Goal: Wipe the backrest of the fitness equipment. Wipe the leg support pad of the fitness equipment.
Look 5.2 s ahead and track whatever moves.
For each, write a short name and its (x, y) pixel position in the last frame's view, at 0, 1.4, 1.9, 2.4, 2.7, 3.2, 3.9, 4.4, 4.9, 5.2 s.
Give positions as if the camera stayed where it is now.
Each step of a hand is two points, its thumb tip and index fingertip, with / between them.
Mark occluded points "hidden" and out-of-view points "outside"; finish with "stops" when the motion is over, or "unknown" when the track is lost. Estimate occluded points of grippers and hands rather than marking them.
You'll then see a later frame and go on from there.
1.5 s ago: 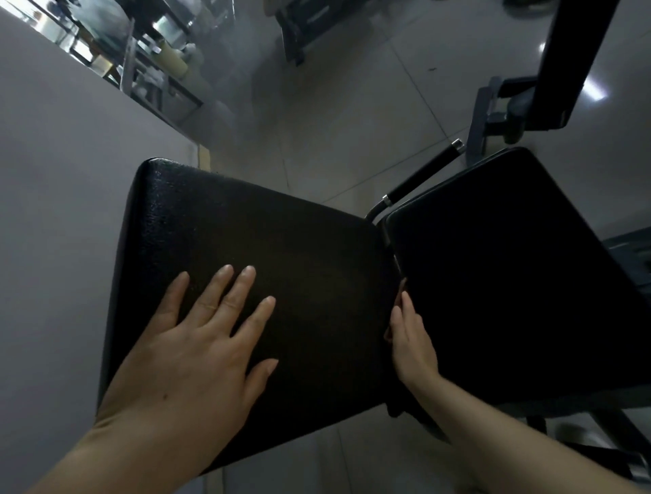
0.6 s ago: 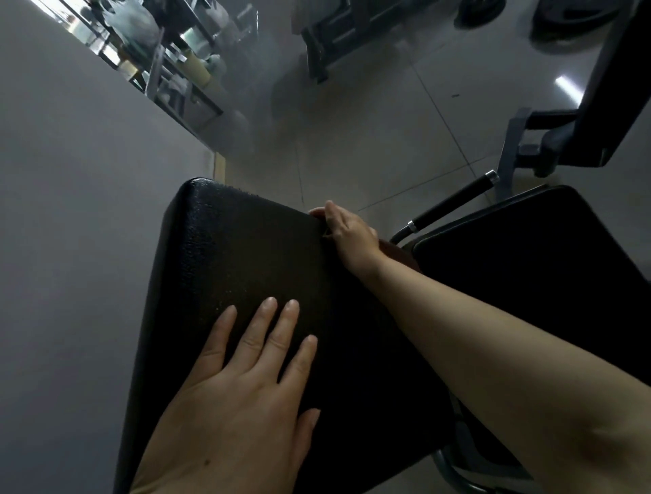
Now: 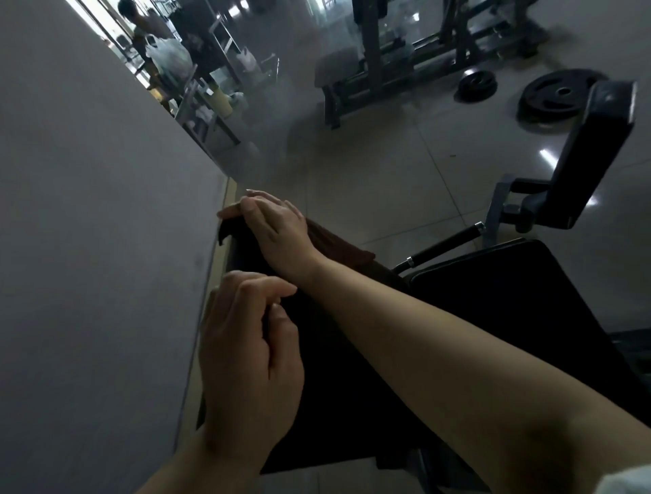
dark brown cleaning cloth: (310, 236) (280, 329) hidden hidden hidden hidden hidden hidden hidden hidden
left hand: (274, 300)/(288, 292) (172, 314)/(196, 291) unknown
right hand: (247, 199)/(222, 214) (246, 405)/(247, 342) unknown

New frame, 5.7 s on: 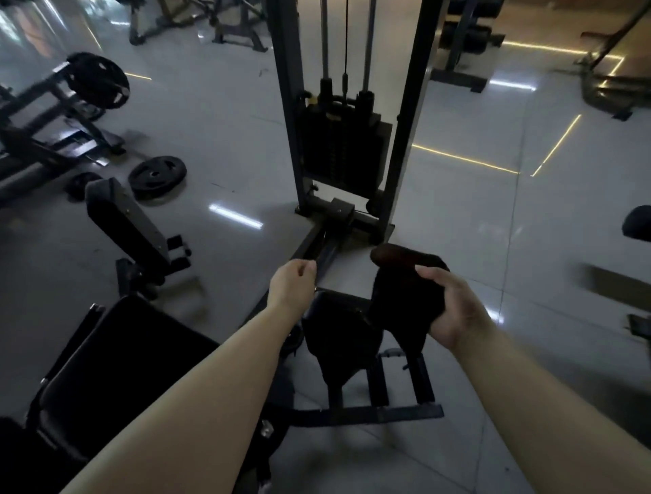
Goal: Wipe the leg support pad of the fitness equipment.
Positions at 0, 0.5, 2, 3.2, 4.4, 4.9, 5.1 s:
dark brown cleaning cloth: (405, 295) (349, 320) (358, 325) (360, 312) (350, 321) (366, 346) (363, 357)
left hand: (310, 259)/(312, 268) (311, 278)/(317, 286) (309, 302)/(320, 302) (335, 319)/(318, 288) (334, 326)/(327, 295) (329, 319)/(326, 298) (327, 322)/(327, 300)
right hand: (412, 267)/(395, 261) (347, 293)/(353, 281) (354, 338)/(352, 305) (353, 318)/(350, 292) (341, 323)/(346, 287) (344, 358)/(358, 339) (347, 355)/(363, 337)

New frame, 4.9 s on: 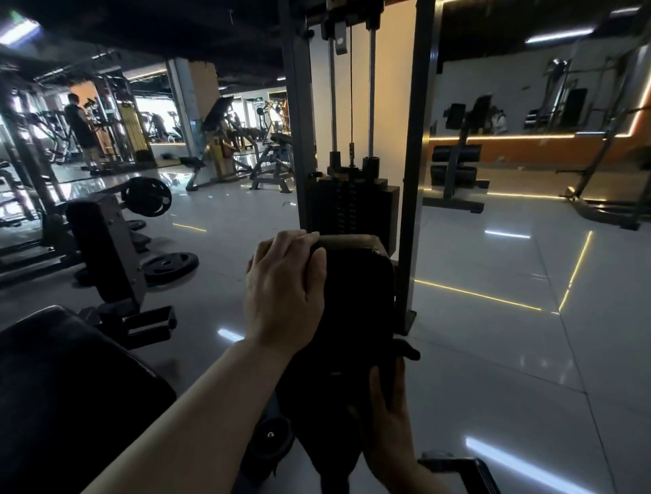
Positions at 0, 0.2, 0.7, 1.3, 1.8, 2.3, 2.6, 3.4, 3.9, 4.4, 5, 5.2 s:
dark brown cleaning cloth: (387, 372) (381, 368) (383, 316) (371, 257) (379, 399) (385, 303) (381, 381) (373, 416) (376, 293) (377, 252) (357, 348) (339, 340)
left hand: (317, 245)/(317, 237) (314, 244)/(319, 236) (309, 244)/(317, 237) (302, 242)/(317, 236) (301, 243)/(315, 237) (302, 243)/(318, 237) (300, 243)/(318, 236) (293, 244)/(315, 236) (288, 241)/(318, 233) (289, 242)/(317, 236) (311, 387)/(311, 339) (348, 371)/(328, 319)
right hand: (350, 398)/(373, 355) (353, 371)/(379, 324) (348, 318)/(405, 275) (356, 262)/(374, 220) (346, 414)/(345, 387) (352, 307)/(392, 261) (353, 391)/(382, 353) (356, 420)/(322, 403) (342, 328)/(341, 293) (331, 269)/(330, 230) (328, 375)/(317, 320) (339, 334)/(311, 270)

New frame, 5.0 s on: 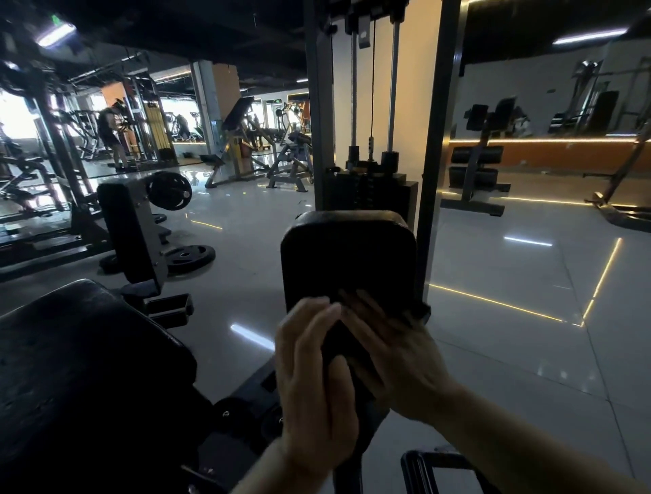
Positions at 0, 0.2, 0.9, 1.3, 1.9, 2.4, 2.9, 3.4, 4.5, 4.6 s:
dark brown cleaning cloth: (376, 321) (361, 305) (310, 356) (298, 210) (292, 310) (297, 304) (293, 300) (323, 381) (294, 289) (291, 261)
left hand: (334, 343)/(334, 300) (370, 334)/(350, 287) (354, 359)/(339, 322) (343, 220)/(332, 194) (321, 305)/(293, 271) (305, 296)/(280, 270) (356, 288)/(327, 249) (353, 369)/(314, 341) (288, 272)/(279, 256) (294, 233)/(282, 217)
right hand: (346, 348)/(338, 291) (360, 301)/(336, 233) (371, 221)/(367, 211) (390, 228)/(376, 208) (390, 227)/(379, 209) (391, 228)/(380, 211) (392, 226)/(380, 214) (394, 225)/(382, 211) (394, 229)/(382, 212) (395, 230)/(382, 211)

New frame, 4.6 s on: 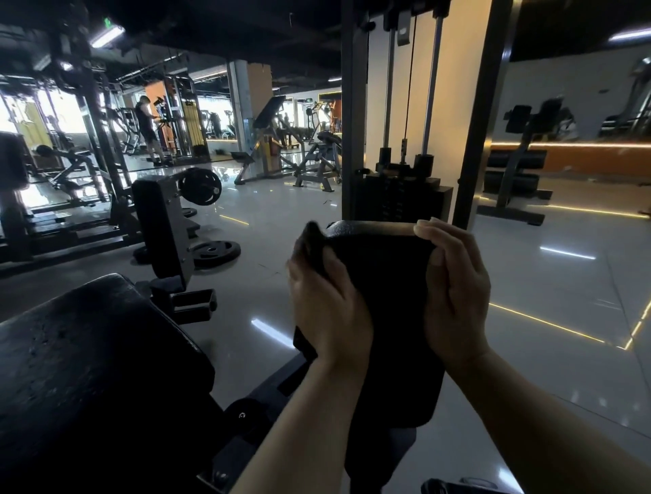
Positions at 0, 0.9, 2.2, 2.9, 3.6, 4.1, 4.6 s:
dark brown cleaning cloth: (317, 275) (351, 234) (456, 320) (445, 395) (445, 327) (442, 344) (432, 384)
left hand: (323, 246)/(310, 226) (368, 183)/(370, 162) (382, 230)/(384, 223) (381, 234)/(381, 226) (373, 242)/(369, 226) stops
right hand: (435, 248)/(421, 226) (447, 183)/(421, 170) (452, 301)/(469, 274) (399, 409)/(457, 378) (408, 331)/(455, 293) (434, 329)/(462, 297) (411, 378)/(458, 347)

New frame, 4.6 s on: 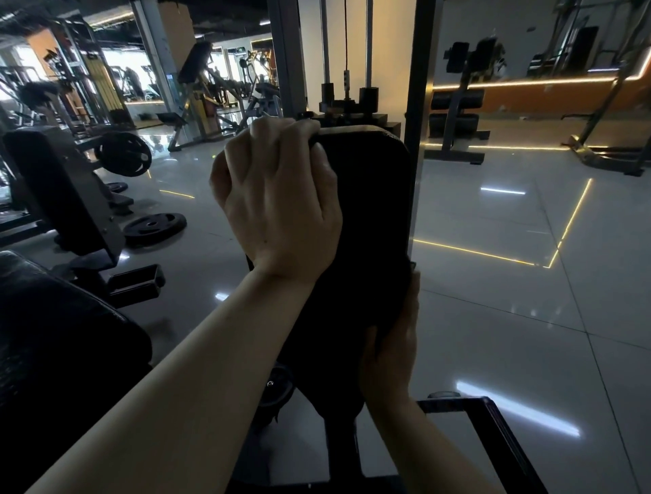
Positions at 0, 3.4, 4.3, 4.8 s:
dark brown cleaning cloth: (395, 306) (263, 295) (268, 128) (297, 143)
left hand: (312, 145)/(306, 136) (281, 251)/(272, 238) (271, 76)/(281, 103) (361, 93)/(343, 111)
right hand: (373, 304)/(418, 263) (318, 239)/(319, 147) (367, 138)/(358, 109) (412, 117)/(409, 78)

